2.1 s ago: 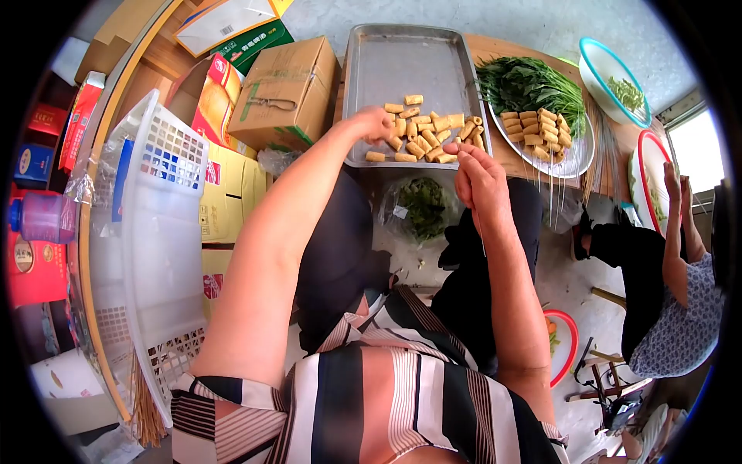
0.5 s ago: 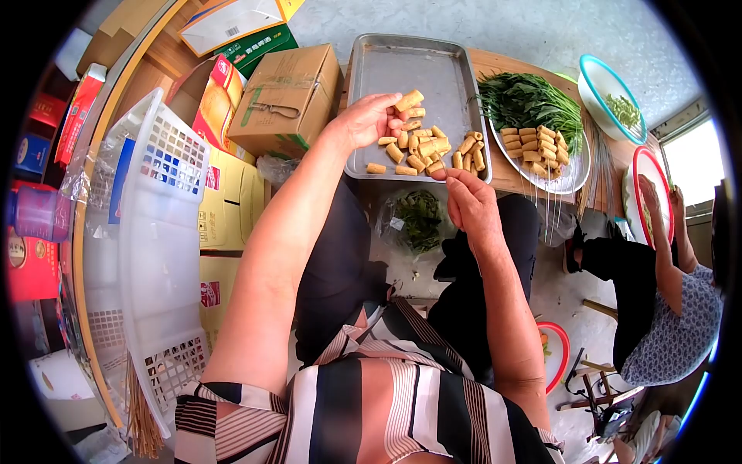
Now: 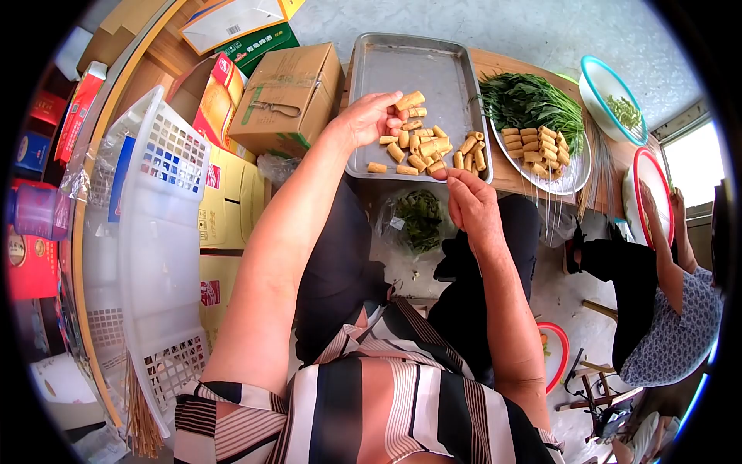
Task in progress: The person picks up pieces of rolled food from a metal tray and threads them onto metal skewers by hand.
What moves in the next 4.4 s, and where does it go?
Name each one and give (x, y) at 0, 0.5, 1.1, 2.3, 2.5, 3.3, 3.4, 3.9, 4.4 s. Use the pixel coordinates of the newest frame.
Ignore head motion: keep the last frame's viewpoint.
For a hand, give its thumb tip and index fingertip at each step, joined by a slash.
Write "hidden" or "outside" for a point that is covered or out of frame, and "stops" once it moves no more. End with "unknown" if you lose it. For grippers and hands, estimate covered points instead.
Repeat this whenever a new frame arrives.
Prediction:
tan food roll: (410, 101) (411, 102) (436, 121) (449, 132) (442, 135) (439, 137) (438, 137) (436, 138) (440, 131)
left hand: (401, 94)/(415, 105) (403, 94)/(408, 106) (430, 110)/(432, 126) (418, 109)/(420, 110) (413, 103)/(423, 104) (409, 100)/(418, 105) (409, 101)/(417, 105) (411, 101)/(418, 104) (423, 105)/(429, 109)

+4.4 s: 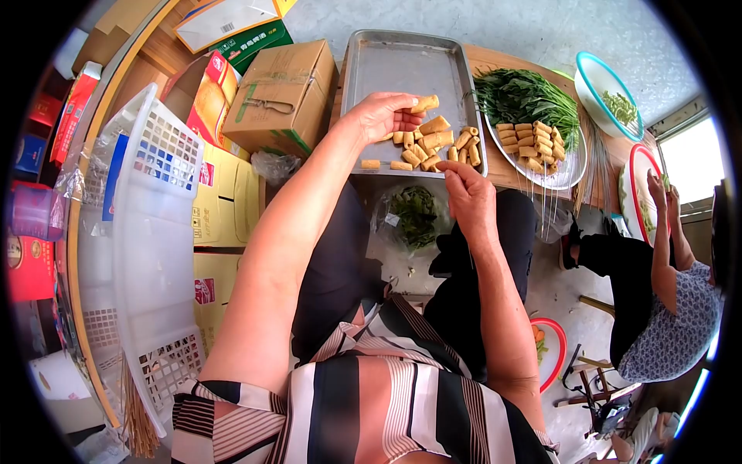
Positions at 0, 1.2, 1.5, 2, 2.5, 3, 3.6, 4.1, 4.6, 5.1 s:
tan food roll: (438, 139) (451, 134) (457, 137) (457, 138) (438, 148) (433, 150) (432, 151) (430, 153) (432, 147) (440, 138)
tan food roll: (434, 125) (448, 121) (454, 124) (454, 126) (433, 134) (427, 136) (427, 138) (425, 139) (427, 134) (436, 124)
tan food roll: (425, 104) (443, 111) (451, 113) (450, 113) (427, 123) (421, 125) (420, 126) (418, 128) (422, 122) (432, 111)
tan food roll: (371, 164) (371, 164) (371, 164) (385, 134) (401, 99) (404, 101) (404, 101) (404, 101) (418, 110) (426, 99)
left hand: (416, 100)/(423, 103) (445, 124)/(447, 111) (417, 127)/(417, 122) (375, 164)/(372, 160) (395, 93)/(405, 100) (398, 92)/(409, 101) (398, 91)/(407, 102) (401, 94)/(404, 101) (414, 102)/(418, 109) (403, 79)/(423, 96)
right hand: (450, 173)/(441, 171) (453, 160)/(444, 159) (462, 161)/(451, 159) (463, 164)/(451, 163) (448, 175)/(438, 174) (446, 177)/(435, 176) (445, 179)/(434, 177) (443, 180)/(433, 178) (443, 175)/(434, 174) (449, 168)/(441, 164)

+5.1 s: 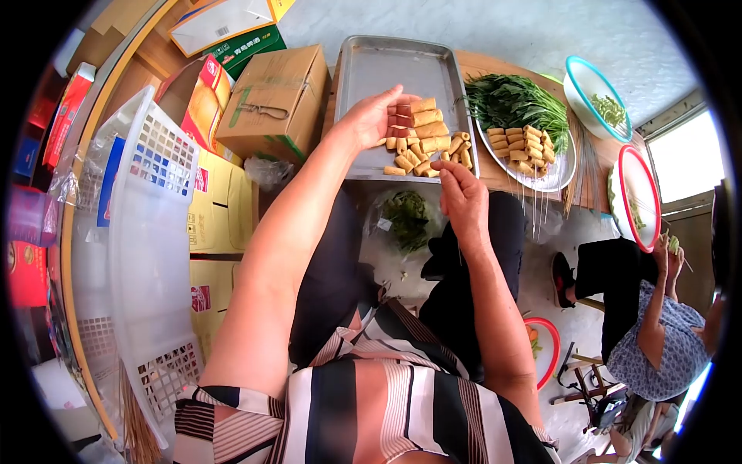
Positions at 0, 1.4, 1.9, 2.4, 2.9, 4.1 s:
thin metal skewer: (446, 182) (518, 183) (506, 180) (501, 172) stops
tan food roll: (436, 144) (515, 145) (498, 144) stops
tan food roll: (431, 130) (512, 134) (495, 137) stops
tan food roll: (428, 117) (509, 124) (493, 130) stops
tan food roll: (423, 106) (506, 115) (491, 123) stops
left hand: (399, 86)/(417, 103) (397, 75)/(414, 91) (405, 76)/(417, 92) (417, 84)/(427, 98) (418, 91)/(424, 102) (450, 104)/(452, 114)
right hand: (444, 173)/(436, 169) (518, 164)/(514, 165) (503, 155)/(504, 158) (514, 171)/(518, 169) (583, 220)/(581, 221) (576, 216)/(572, 219)

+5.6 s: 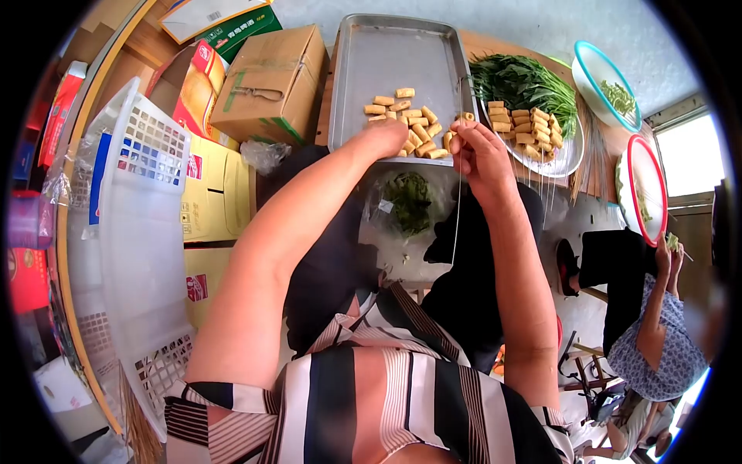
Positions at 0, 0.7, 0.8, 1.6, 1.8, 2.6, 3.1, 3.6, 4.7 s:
tan food roll: hidden (413, 94) (406, 83) (403, 81) (405, 81) (436, 104) (461, 102) (463, 105) (427, 113)
left hand: (399, 145)/(397, 144) (409, 90)/(412, 97) (398, 78)/(404, 87) (393, 72)/(401, 83) (396, 73)/(400, 83) (427, 94)/(432, 105) (399, 146)/(409, 147) (393, 141)/(397, 140) (396, 77)/(404, 80)
right hand: (462, 126)/(455, 129) (454, 125)/(442, 128) (447, 127)/(435, 129) (433, 129)/(420, 131) (434, 129)/(422, 132) (437, 116)/(430, 120) (466, 113)/(453, 115) (467, 116)/(455, 119) (435, 128)/(424, 132)

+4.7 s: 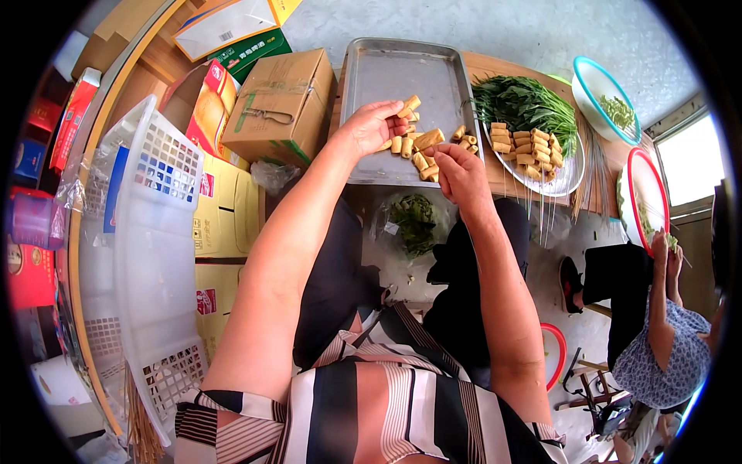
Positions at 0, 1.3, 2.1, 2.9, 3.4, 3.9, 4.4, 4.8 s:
thin metal skewer: (453, 197) (455, 200) (455, 202) (458, 195) (460, 191) (473, 188) (480, 191) (464, 195)
tan food roll: (429, 139) (428, 140) (430, 137) (440, 132) (443, 128) (469, 126) (475, 130) (445, 139)
tan food roll: (408, 107) (416, 110) (419, 107) (440, 117) (439, 114) (470, 113) (476, 117) (441, 127)
left hand: (400, 104)/(408, 106) (405, 107)/(408, 104) (412, 107)/(411, 101) (437, 119)/(436, 120) (440, 117)/(441, 116) (415, 150)/(416, 148) (411, 150)/(410, 146) (401, 99)/(407, 99)
right hand: (437, 154)/(427, 157) (436, 155)/(427, 156) (437, 154)/(432, 154) (443, 146)/(441, 148) (446, 145)/(440, 150) (471, 141)/(461, 143) (476, 145)/(467, 148) (450, 155)/(443, 160)

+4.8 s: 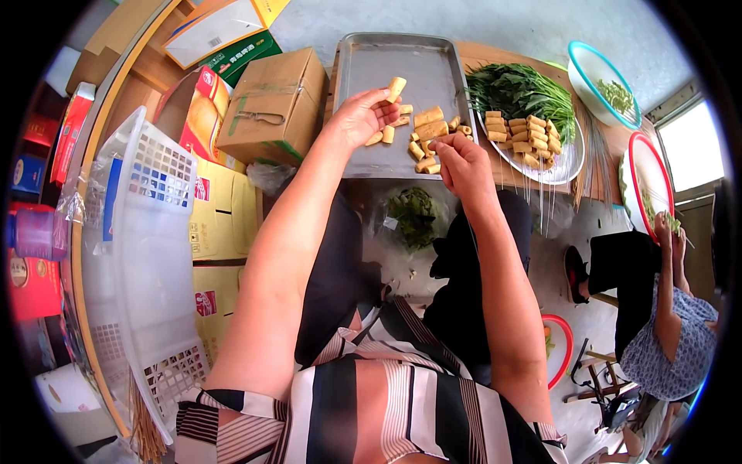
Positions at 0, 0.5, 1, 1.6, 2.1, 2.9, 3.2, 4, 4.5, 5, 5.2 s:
thin metal skewer: (456, 186) (443, 188) (443, 189) (445, 185) (445, 176) (456, 172) (455, 172) (459, 173) (440, 177) stops
tan food roll: (432, 130) (417, 132) (417, 132) (419, 130) (425, 121) (443, 120) (442, 119) (445, 123) (417, 135) stops
tan food roll: (428, 117) (412, 118) (412, 120) (414, 118) (421, 108) (441, 106) (440, 105) (442, 109) (412, 121) stops
tan food roll: (395, 89) (392, 89) (397, 92) (403, 95) (416, 97) (434, 93) (433, 92) (435, 97) (401, 112) stops
tan food roll: hidden hidden hidden hidden hidden hidden hidden (409, 111) (393, 90) stops
left hand: (387, 92)/(394, 92) (380, 91)/(388, 91) (384, 94)/(389, 92) (391, 97)/(396, 96) (401, 96)/(410, 99) (397, 157)/(403, 142) (393, 145)/(396, 137) (403, 119)/(400, 114) (381, 91)/(382, 91) stops
right hand: (439, 146)/(432, 151) (424, 148)/(419, 154) (423, 149)/(420, 154) (424, 146)/(422, 149) (430, 137)/(424, 141) (448, 135)/(438, 140) (448, 134)/(439, 139) (450, 138)/(441, 143) (424, 151)/(421, 156) stops

